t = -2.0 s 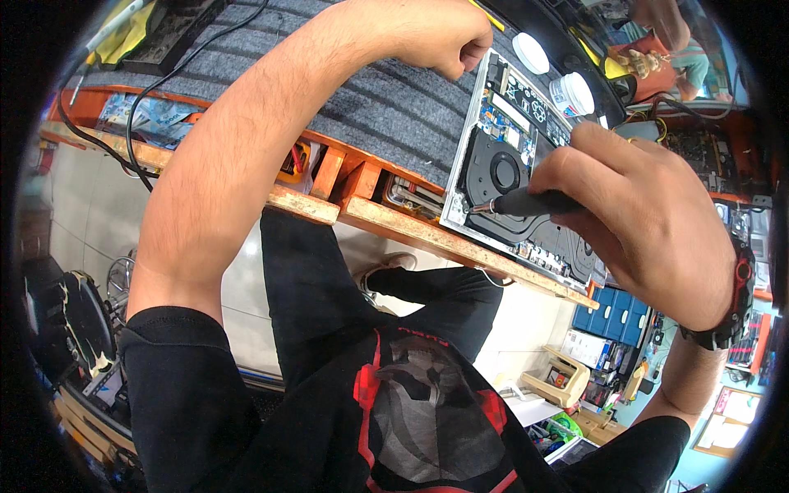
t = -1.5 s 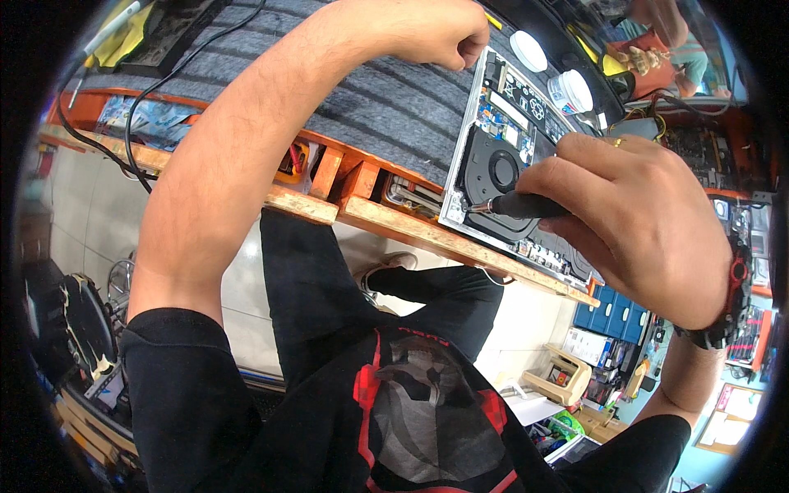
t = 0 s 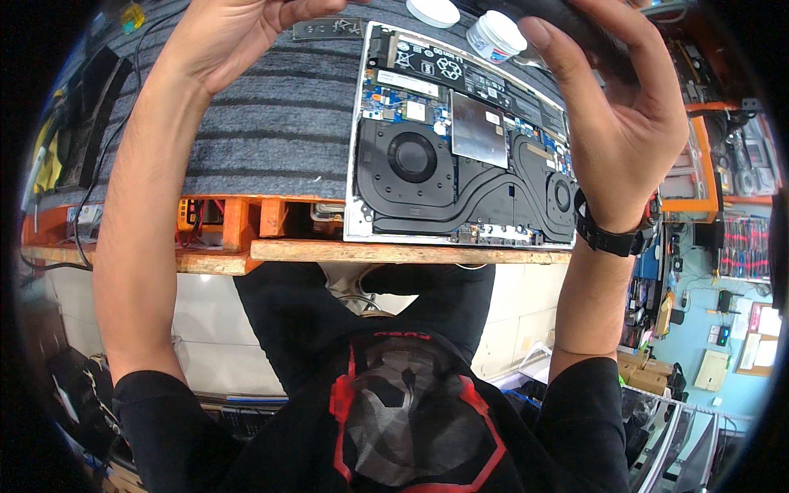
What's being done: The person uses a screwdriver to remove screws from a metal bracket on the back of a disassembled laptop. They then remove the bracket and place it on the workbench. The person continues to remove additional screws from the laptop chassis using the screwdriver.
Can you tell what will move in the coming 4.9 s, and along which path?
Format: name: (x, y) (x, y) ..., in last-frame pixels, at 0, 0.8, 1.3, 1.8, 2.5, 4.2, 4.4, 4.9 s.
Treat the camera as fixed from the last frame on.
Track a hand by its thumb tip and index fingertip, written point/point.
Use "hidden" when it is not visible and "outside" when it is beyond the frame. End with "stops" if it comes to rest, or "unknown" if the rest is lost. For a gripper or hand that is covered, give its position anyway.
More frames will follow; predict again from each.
black-handled screwdriver: (570, 25) (632, 239) (623, 246) (622, 239) (626, 240) (615, 233) stops
right hand: (537, 24)/outside (636, 249)/(640, 228) (625, 256)/(629, 236) (629, 253)/(633, 235) (632, 251)/(635, 232) (618, 233)/(628, 219) (617, 228)/(628, 218) (616, 228)/(631, 229)

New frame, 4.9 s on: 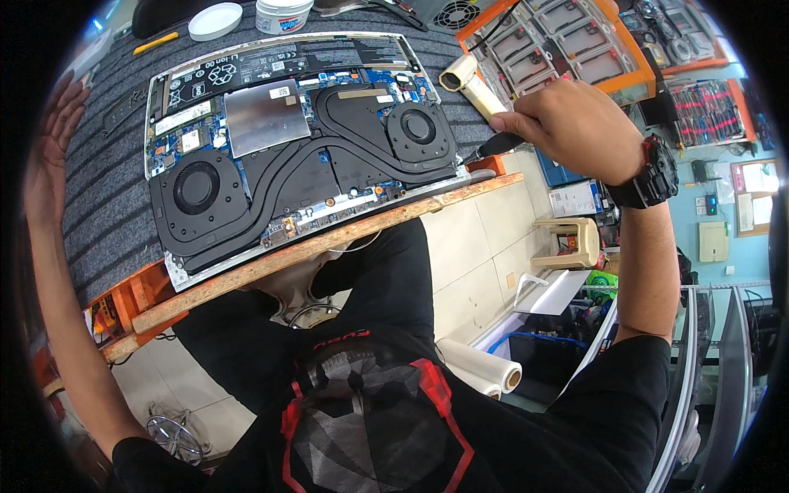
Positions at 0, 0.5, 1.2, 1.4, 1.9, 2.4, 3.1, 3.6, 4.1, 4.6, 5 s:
black-handled screwdriver: (503, 142) (506, 138) (520, 131) (558, 119) (543, 142) (535, 138) (528, 138) (527, 137) (509, 130) (469, 107) (512, 102)
white glue tube with blue cap: hidden hidden hidden hidden hidden hidden (64, 111) (59, 143) (51, 142) stops
right hand: (506, 132)/(532, 127) (517, 140)/(517, 123) (531, 136)/(538, 118) (564, 133)/(567, 117) (555, 146)/(546, 130) (548, 140)/(530, 124) (539, 137)/(525, 124) (538, 136)/(523, 123) (512, 135)/(507, 123) (471, 122)/(478, 110) (461, 112)/(478, 67)

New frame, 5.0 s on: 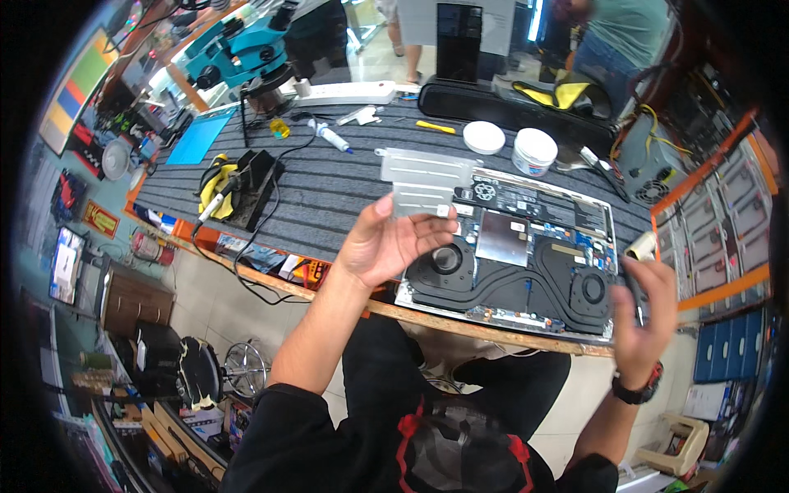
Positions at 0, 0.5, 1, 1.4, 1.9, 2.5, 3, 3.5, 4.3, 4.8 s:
black-handled screwdriver: (634, 293) (623, 280) (623, 280) (623, 280) (623, 280) (623, 280) (623, 280) (623, 280) (623, 280) (653, 278)
ribbed silver metal bracket: (424, 180) (453, 187) (451, 217) (450, 215) (448, 216) (449, 215) (447, 215) (442, 200) (425, 167) (402, 157)
left hand: (376, 196)/(440, 188) (381, 177)/(452, 174) (400, 158)/(399, 152) (403, 171)/(404, 162) (404, 175)/(406, 164) (405, 178)/(407, 168) (405, 180)/(407, 169) (427, 230)/(436, 185) (397, 192)/(408, 153) (398, 178)/(398, 146)
right hand: (612, 290)/(631, 261) (485, 230)/(484, 161) (472, 244)/(466, 202) (468, 241)/(460, 199) (467, 241)/(460, 200) (468, 239)/(460, 199) (467, 241)/(457, 199) (472, 231)/(452, 184) (645, 243)/(649, 237) (660, 279)/(690, 246)

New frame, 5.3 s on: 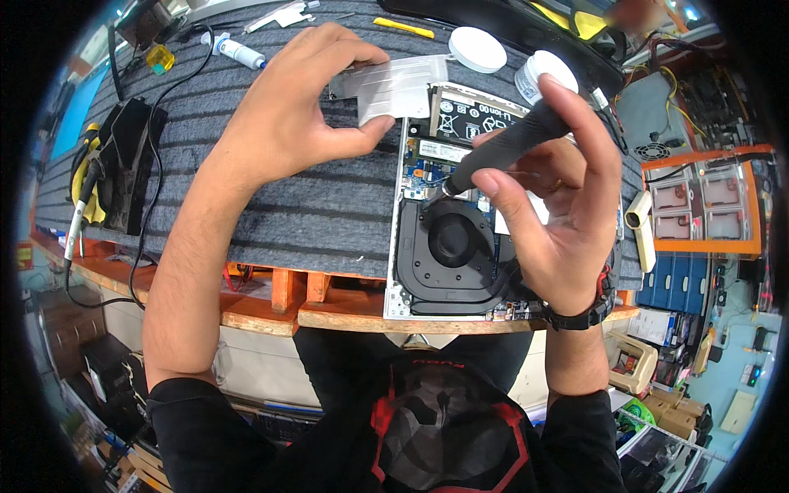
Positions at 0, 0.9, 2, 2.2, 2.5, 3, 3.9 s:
black-handled screwdriver: (508, 145) (470, 153) (455, 173) (441, 188) (453, 169) (464, 171) (669, 192)
ribbed silver metal bracket: (394, 89) (395, 98) (400, 99) (400, 98) (399, 99) (397, 97) (432, 151)
left hand: (365, 119)/(381, 60) (361, 128)/(380, 68) (379, 123)/(385, 68) (382, 124)/(385, 68) (381, 125)/(387, 69) (371, 131)/(391, 66) (396, 185)/(423, 116)
right hand: (482, 179)/(551, 78) (438, 188)/(467, 139) (486, 153)/(452, 135) (453, 173)/(458, 144) (483, 176)/(444, 150) (496, 181)/(458, 148) (676, 208)/(680, 181)

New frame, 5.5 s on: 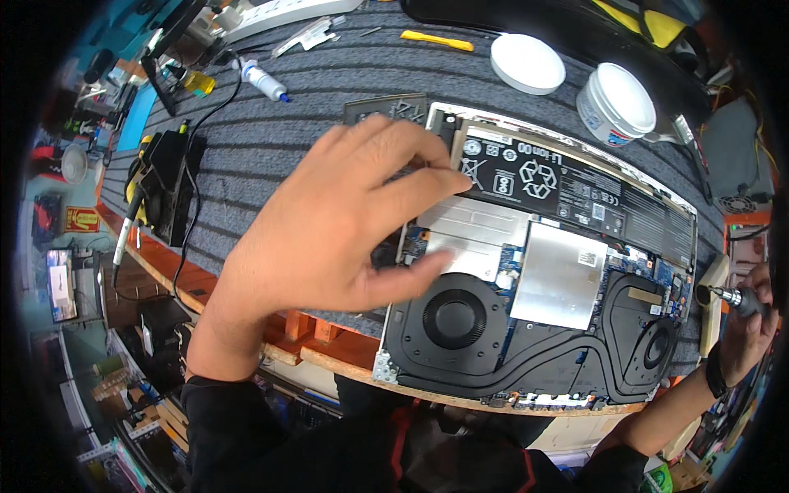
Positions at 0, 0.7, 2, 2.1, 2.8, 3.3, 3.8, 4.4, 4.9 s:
black-handled screwdriver: (745, 299) (742, 299) (739, 302) (742, 298) (740, 298) (738, 302) (732, 291) (610, 292) (490, 266)
ribbed silver metal bracket: (469, 234) (473, 238) (481, 236) (469, 235) (470, 236) (491, 234) (485, 241) (463, 244) (456, 240)
left hand: (427, 258)/(460, 190) (428, 274)/(463, 243) (419, 262)/(446, 239) (420, 263)/(444, 240) (420, 269)/(446, 245) (415, 279)/(456, 248) (413, 265)/(457, 246) (390, 251)/(448, 244) (404, 245)/(451, 246)
right hand: (753, 323)/(760, 289) (753, 319)/(757, 293) (748, 322)/(757, 291) (751, 318)/(756, 289) (750, 321)/(755, 294) (744, 323)/(752, 289) (740, 314)/(748, 280) (640, 340)/(662, 294) (551, 294)/(516, 265)

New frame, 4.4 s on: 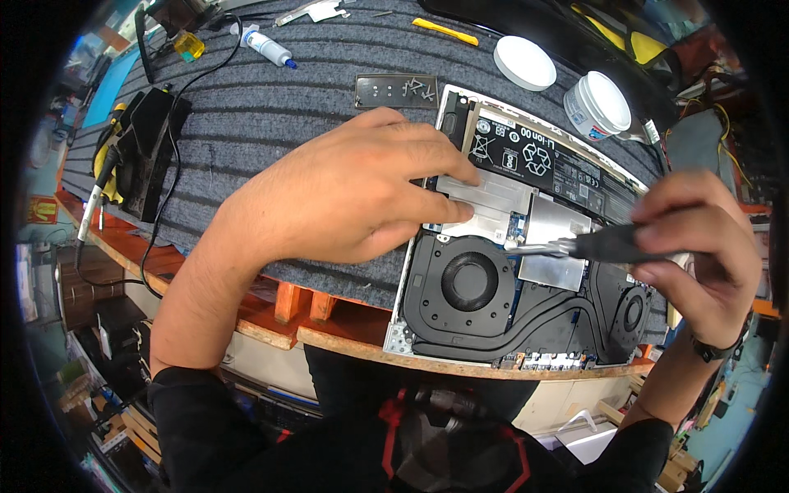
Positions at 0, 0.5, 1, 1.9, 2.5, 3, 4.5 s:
black-handled screwdriver: (610, 245) (522, 219) (494, 231) (515, 219) (567, 164) (656, 170) (670, 320)
left hand: (401, 218)/(459, 212) (414, 213)/(461, 214) (414, 211)/(460, 210) (442, 228)/(437, 211) (394, 121)/(390, 106) (375, 142)/(383, 127) (480, 205)/(428, 177)
right hand: (637, 283)/(652, 241) (573, 242)/(555, 213) (561, 260)/(533, 241) (579, 258)/(560, 200) (586, 206)/(552, 159) (628, 198)/(632, 146) (668, 299)/(668, 300)

